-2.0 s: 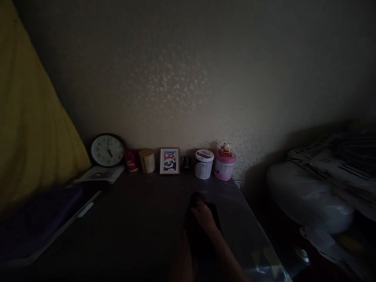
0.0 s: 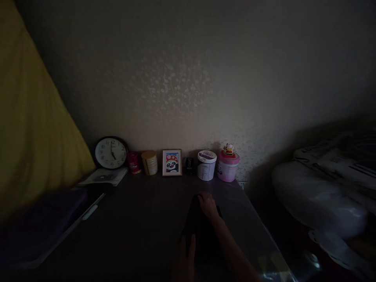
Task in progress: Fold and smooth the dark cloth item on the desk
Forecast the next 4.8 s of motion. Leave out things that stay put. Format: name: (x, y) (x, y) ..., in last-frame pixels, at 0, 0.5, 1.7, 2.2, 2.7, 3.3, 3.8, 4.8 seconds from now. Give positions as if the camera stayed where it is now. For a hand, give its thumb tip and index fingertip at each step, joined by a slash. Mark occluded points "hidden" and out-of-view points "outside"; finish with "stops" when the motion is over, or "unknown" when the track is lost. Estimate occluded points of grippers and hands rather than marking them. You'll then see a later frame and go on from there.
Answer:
right hand: (202, 197)/(199, 194) (222, 227)/(219, 222) (188, 225)/(184, 220) (187, 224)/(182, 228) (191, 212)/(185, 213) (206, 196)/(202, 195) unknown

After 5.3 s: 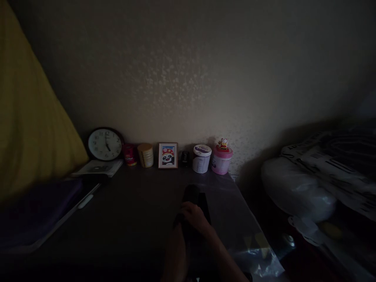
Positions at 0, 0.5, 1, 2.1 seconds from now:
left hand: (183, 236)/(183, 220) (183, 238)/(182, 219) (179, 245)/(181, 222) (182, 242)/(181, 221)
right hand: (184, 211)/(179, 207) (188, 211)/(181, 209) (188, 194)/(183, 193) (201, 203)/(196, 200)

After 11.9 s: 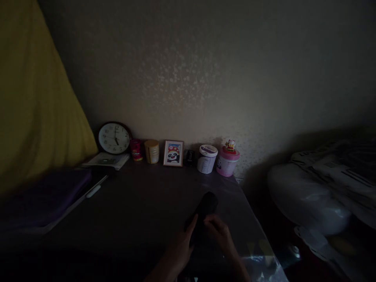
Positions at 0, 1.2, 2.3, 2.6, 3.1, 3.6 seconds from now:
left hand: (191, 245)/(195, 215) (189, 246)/(192, 218) (181, 253)/(189, 223) (181, 247)/(186, 222) (180, 249)/(186, 224) (180, 233)/(175, 218)
right hand: (207, 221)/(205, 223) (198, 211)/(196, 212) (198, 214)/(190, 207) (197, 211)/(191, 209) (226, 218)/(223, 215) (226, 220)/(221, 218)

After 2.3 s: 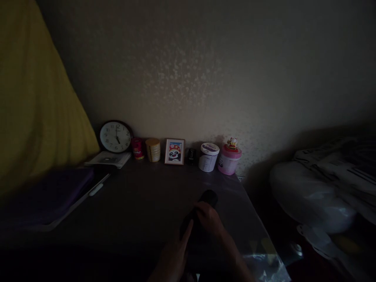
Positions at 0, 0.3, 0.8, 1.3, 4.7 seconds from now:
black cloth folding umbrella: (199, 219) (199, 218) (199, 219) (196, 221) (211, 216)
left hand: (183, 251)/(191, 222) (183, 245)/(188, 220) (182, 247)/(188, 222) (182, 231)/(177, 217) (197, 240)/(195, 227)
right hand: (200, 212)/(192, 206) (199, 210)/(193, 207) (228, 217)/(225, 214) (228, 219)/(223, 217) (238, 208)/(233, 204)

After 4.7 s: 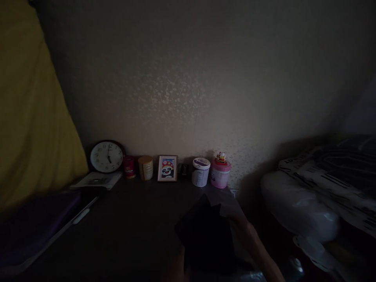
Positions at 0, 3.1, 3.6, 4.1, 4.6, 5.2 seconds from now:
left hand: (191, 264)/(189, 249) (189, 266)/(184, 248) (187, 266)/(182, 243) stops
right hand: (230, 221)/(225, 218) (218, 211)/(216, 207) (227, 239)/(224, 236) (222, 234)/(222, 233) (200, 215)/(201, 210) (187, 219)/(187, 215)

